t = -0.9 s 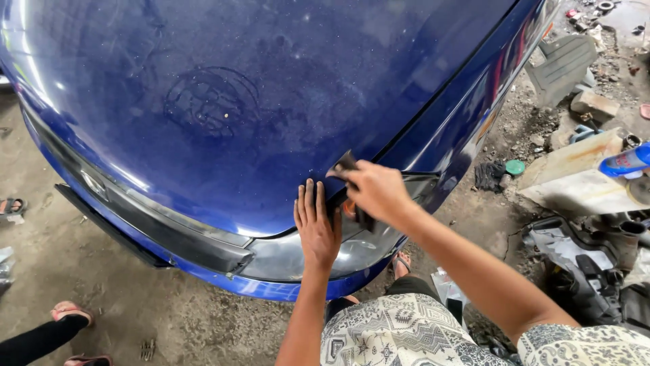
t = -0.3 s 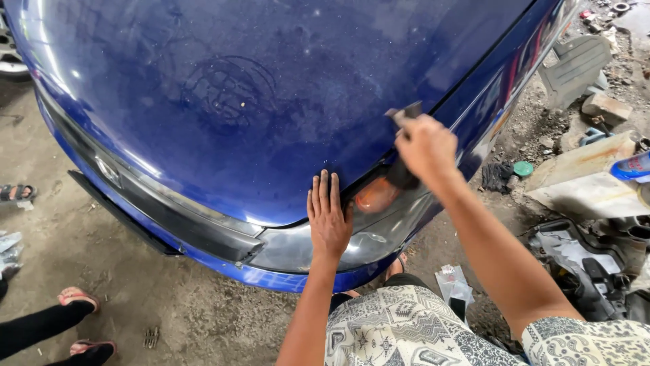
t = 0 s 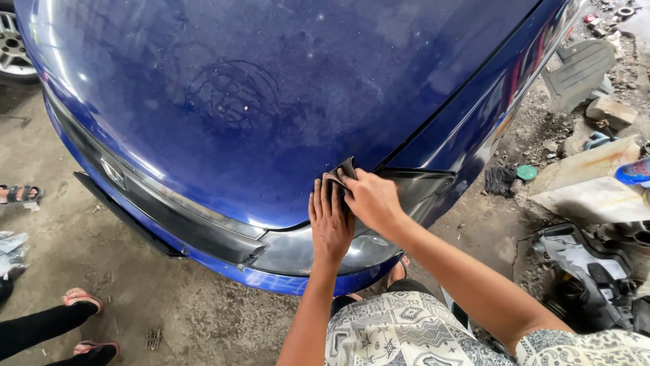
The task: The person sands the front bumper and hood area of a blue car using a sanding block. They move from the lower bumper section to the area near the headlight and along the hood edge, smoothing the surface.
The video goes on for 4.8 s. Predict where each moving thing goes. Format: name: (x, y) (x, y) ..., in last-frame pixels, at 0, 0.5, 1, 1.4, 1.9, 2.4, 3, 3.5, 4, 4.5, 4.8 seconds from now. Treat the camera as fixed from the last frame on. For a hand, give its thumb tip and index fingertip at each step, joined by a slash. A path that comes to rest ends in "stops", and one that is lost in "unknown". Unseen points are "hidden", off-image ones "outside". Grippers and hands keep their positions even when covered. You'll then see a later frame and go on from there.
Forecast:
dark folded sandpaper sheet: (343, 175) (339, 181) (340, 183) (337, 181) (332, 190) (318, 191) (364, 168) (372, 158) (354, 165) (306, 181) (324, 183)
left hand: (353, 203)/(336, 180) (322, 204)/(305, 183) (320, 207)/(305, 185) (324, 206)/(307, 185) (322, 209)/(306, 188) (294, 213)/(273, 186) (286, 216)/(268, 187) (287, 215)/(270, 186) (285, 214)/(268, 185) (237, 200)/(231, 176) (222, 186)/(222, 165)
right hand: (345, 195)/(342, 185) (342, 200)/(343, 196) (340, 203)/(344, 199) (340, 201)/(341, 194) (336, 207)/(330, 197) (313, 210)/(314, 198) (347, 177)/(353, 168) (361, 169)/(365, 152) (343, 178)/(346, 165) (296, 194)/(299, 182) (311, 187)/(319, 177)

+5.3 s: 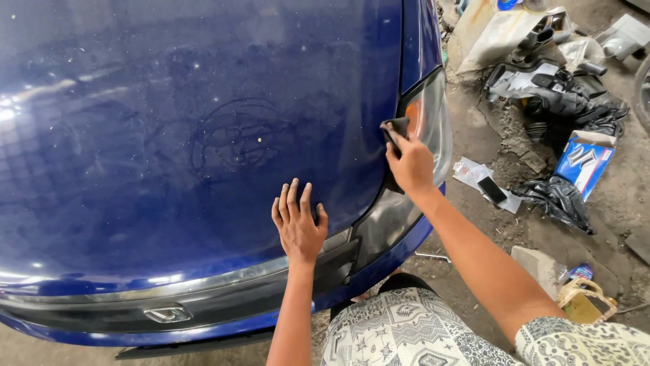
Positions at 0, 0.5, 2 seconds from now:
dark folded sandpaper sheet: (395, 134) (378, 139) (349, 205)
right hand: (389, 146)/(386, 133) (373, 155)/(372, 144) (348, 223)/(343, 213)

